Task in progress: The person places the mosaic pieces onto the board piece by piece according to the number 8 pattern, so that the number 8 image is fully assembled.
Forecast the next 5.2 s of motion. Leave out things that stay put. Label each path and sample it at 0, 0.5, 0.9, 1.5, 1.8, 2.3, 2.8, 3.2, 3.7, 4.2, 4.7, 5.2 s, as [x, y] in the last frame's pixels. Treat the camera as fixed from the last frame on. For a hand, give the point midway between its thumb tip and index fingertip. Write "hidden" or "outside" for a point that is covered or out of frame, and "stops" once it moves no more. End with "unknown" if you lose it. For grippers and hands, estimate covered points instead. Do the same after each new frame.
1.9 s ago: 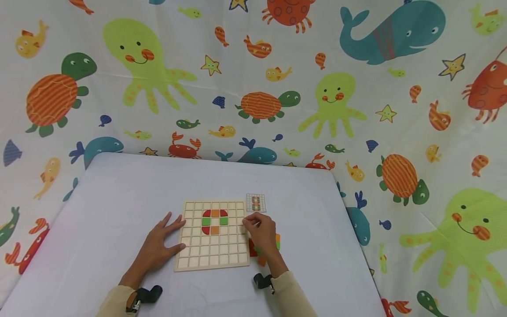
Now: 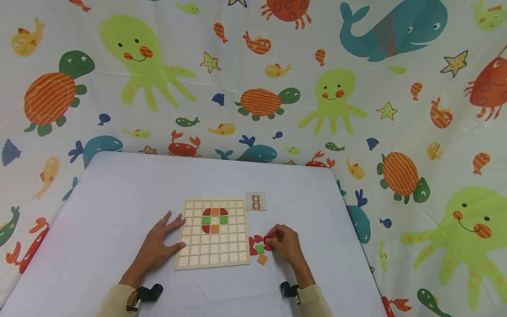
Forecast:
red quarter-circle mosaic tile: [267, 239] [263, 236] [253, 233] [231, 225] [224, 226] stops
right hand: [263, 239] [258, 236] [249, 232] [226, 225] [220, 225] [217, 227] [222, 224] [244, 220] [257, 230] [254, 239] [254, 237] [251, 231]

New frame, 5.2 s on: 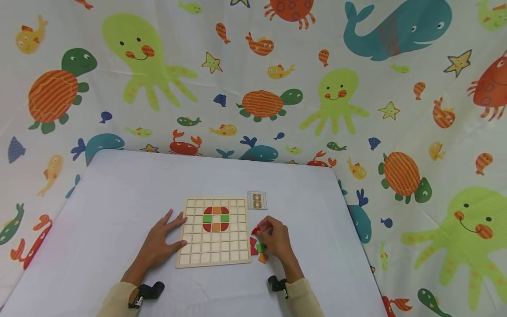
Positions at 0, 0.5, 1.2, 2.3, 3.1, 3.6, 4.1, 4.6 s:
red quarter-circle mosaic tile: [256, 231] [234, 229] [207, 236] stops
right hand: [252, 230] [230, 229] [205, 234] [204, 233] [213, 230] [243, 228] [257, 235] [259, 241]

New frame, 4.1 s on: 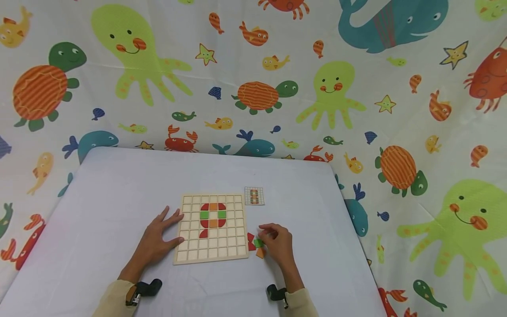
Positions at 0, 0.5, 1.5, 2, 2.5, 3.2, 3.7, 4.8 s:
orange square mosaic tile: [260, 253] [260, 253] [262, 253] [253, 250] [234, 240] [216, 232] stops
right hand: [255, 231] [256, 237] [258, 255] [250, 250] [230, 241] [212, 231] [210, 231] [247, 226]

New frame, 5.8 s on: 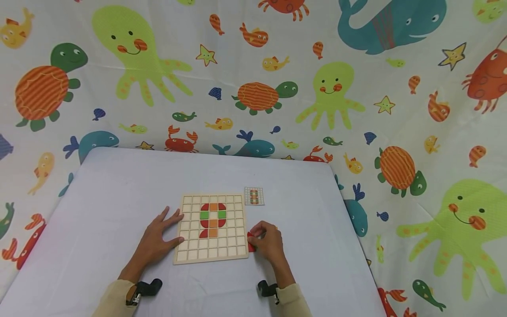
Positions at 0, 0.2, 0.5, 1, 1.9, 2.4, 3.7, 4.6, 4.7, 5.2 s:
red quarter-circle mosaic tile: [250, 234] [248, 229] [237, 227] [224, 230] stops
right hand: [245, 237] [242, 231] [232, 229] [217, 230] [216, 232] [215, 232] [265, 230] [271, 238] stops

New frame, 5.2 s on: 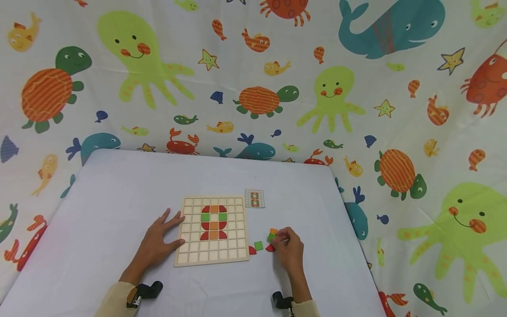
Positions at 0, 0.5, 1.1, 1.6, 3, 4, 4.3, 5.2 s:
green square mosaic tile: [271, 238] [243, 236] [213, 244] [205, 245] stops
green square mosaic tile: [258, 246] [258, 246] [258, 246] [258, 246] hidden [260, 246] [259, 245] [227, 242]
right hand: [270, 239] [241, 237] [211, 242] [203, 244] [241, 238] [255, 249] [256, 247] [223, 241]

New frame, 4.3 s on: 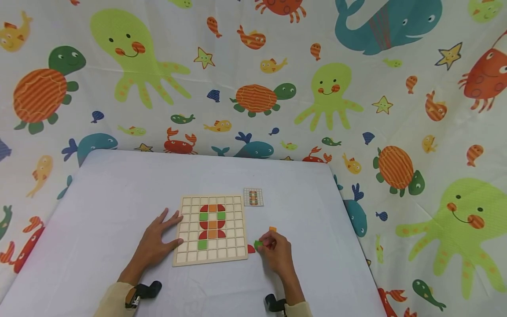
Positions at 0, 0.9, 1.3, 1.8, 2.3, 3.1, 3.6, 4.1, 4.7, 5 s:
green square mosaic tile: [257, 244] [225, 241] [221, 242] [220, 243] [222, 242] [222, 242] [222, 242] [222, 242] [222, 242] hidden
red quarter-circle mosaic tile: [251, 249] [251, 249] [251, 249] [251, 249] [251, 249] [251, 249] [251, 248] [249, 245] [215, 248] [208, 251]
right hand: [254, 246] [221, 241] [218, 242] [217, 244] [234, 236] [251, 246] [248, 251] [245, 248] [209, 250] [201, 253]

